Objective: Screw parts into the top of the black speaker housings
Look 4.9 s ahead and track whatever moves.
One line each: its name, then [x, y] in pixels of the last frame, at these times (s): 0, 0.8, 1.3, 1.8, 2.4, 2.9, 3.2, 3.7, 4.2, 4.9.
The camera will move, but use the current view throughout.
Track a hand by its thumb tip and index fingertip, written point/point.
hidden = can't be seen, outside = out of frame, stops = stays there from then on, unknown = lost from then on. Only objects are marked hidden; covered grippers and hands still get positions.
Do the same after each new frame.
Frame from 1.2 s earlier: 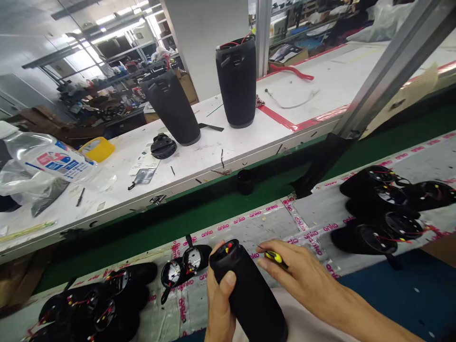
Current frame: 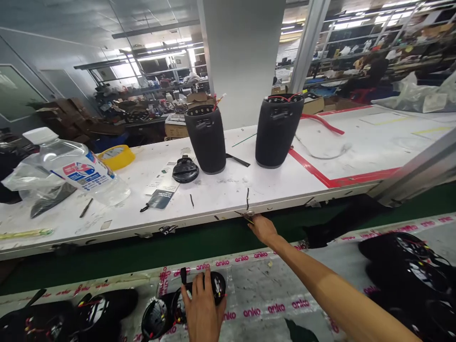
yellow and black utility knife: [249, 218] [317, 293] outside outside outside outside outside outside outside outside
left hand: [212, 292]/[209, 270] [280, 333]/[282, 280] outside/[253, 301] outside/[252, 306] outside/[254, 306] outside/[257, 306] outside/[256, 306] outside/[252, 307] outside/[258, 305] outside/[260, 304]
right hand: [244, 223]/[246, 216] [310, 316]/[301, 302] outside outside outside outside outside outside outside outside

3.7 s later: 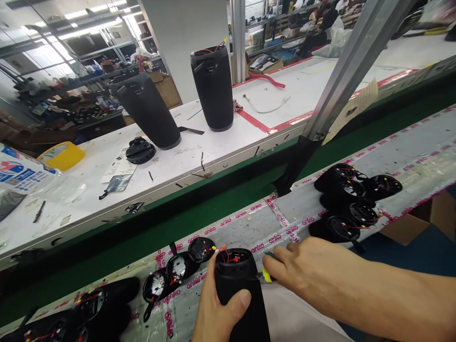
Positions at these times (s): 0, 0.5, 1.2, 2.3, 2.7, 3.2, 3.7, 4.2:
yellow and black utility knife: [267, 276] [263, 264] [264, 268] [258, 267] [261, 252] [262, 259] [261, 267] [261, 271]
left hand: [246, 285]/[224, 248] [237, 280]/[227, 245] [249, 280]/[227, 244] [247, 275]/[222, 246] [230, 269]/[228, 242] [225, 283]/[234, 252] [226, 284]/[227, 246] [236, 287]/[224, 246]
right hand: [289, 272]/[277, 275] [271, 268]/[263, 268] [263, 267]/[266, 269] [261, 270]/[263, 269] [256, 257]/[248, 245] [257, 265]/[252, 259] [263, 267]/[261, 269] [265, 266]/[263, 271]

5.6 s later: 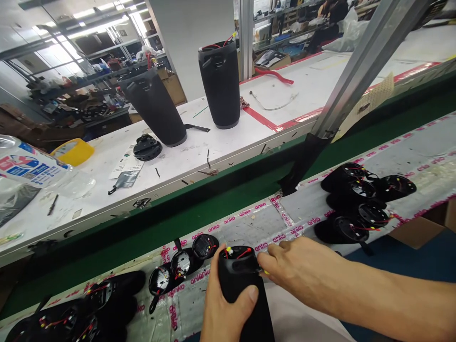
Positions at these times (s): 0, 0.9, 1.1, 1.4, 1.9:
right hand: [277, 266]/[272, 273] [263, 271]/[267, 272] [263, 270]/[267, 272] [265, 268]/[268, 272] [269, 268]/[271, 272]

